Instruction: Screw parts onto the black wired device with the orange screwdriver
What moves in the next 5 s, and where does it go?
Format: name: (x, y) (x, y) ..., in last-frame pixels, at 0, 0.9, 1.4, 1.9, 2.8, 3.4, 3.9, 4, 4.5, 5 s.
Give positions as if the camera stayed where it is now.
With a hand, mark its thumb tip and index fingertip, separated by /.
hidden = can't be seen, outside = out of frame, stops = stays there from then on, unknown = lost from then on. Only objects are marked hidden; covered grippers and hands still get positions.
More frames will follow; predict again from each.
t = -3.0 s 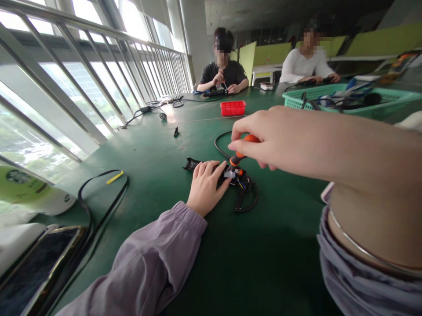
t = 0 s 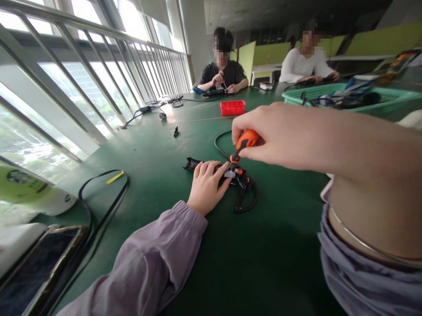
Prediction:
orange and black screwdriver: (240, 150) (233, 150) (229, 148) (230, 152) (223, 159) (218, 165) (208, 157) (228, 150) (240, 148) (234, 152)
black wired device: (223, 172) (223, 173) (223, 173) (222, 172) (222, 173) (208, 171) (218, 172) stops
right hand: (245, 145)/(246, 147) (233, 150)/(229, 141) (225, 145)/(224, 140) (228, 149)/(226, 149) unknown

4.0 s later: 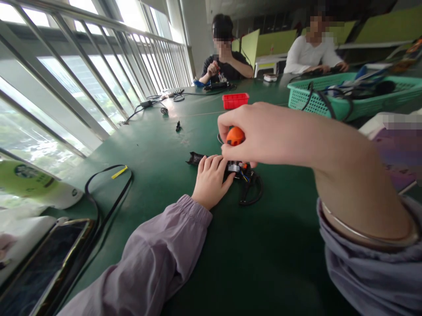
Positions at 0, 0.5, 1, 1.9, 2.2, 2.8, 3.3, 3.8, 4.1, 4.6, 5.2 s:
orange and black screwdriver: (233, 142) (245, 140) (240, 144) (245, 149) (248, 137) (244, 139) (245, 140) (277, 185) (281, 183) (279, 191) (278, 191)
black wired device: (225, 167) (225, 166) (225, 166) (226, 166) (226, 166) (226, 166) (226, 167) (217, 172) (215, 175) stops
right hand: (226, 149)/(228, 145) (250, 143)/(247, 140) (245, 146)/(238, 149) (238, 147)/(246, 156) (246, 136)/(245, 135) (241, 134)/(245, 134) (237, 132)/(242, 129) (284, 196)/(283, 186) (289, 190)/(295, 174) (283, 200)/(289, 179) (284, 199)/(283, 186)

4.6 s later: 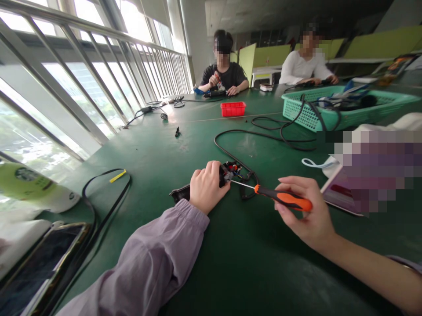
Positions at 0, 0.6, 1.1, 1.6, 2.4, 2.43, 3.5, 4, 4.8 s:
orange and black screwdriver: (272, 195) (272, 196) (272, 196) (270, 203) stops
right hand: (277, 204)/(281, 184) (277, 203)/(277, 190) (273, 206)/(278, 184) (270, 210)/(272, 188) (271, 210)/(270, 191) (270, 209)/(269, 194) (270, 210)/(271, 188) (269, 211)/(265, 200) (268, 210)/(267, 192)

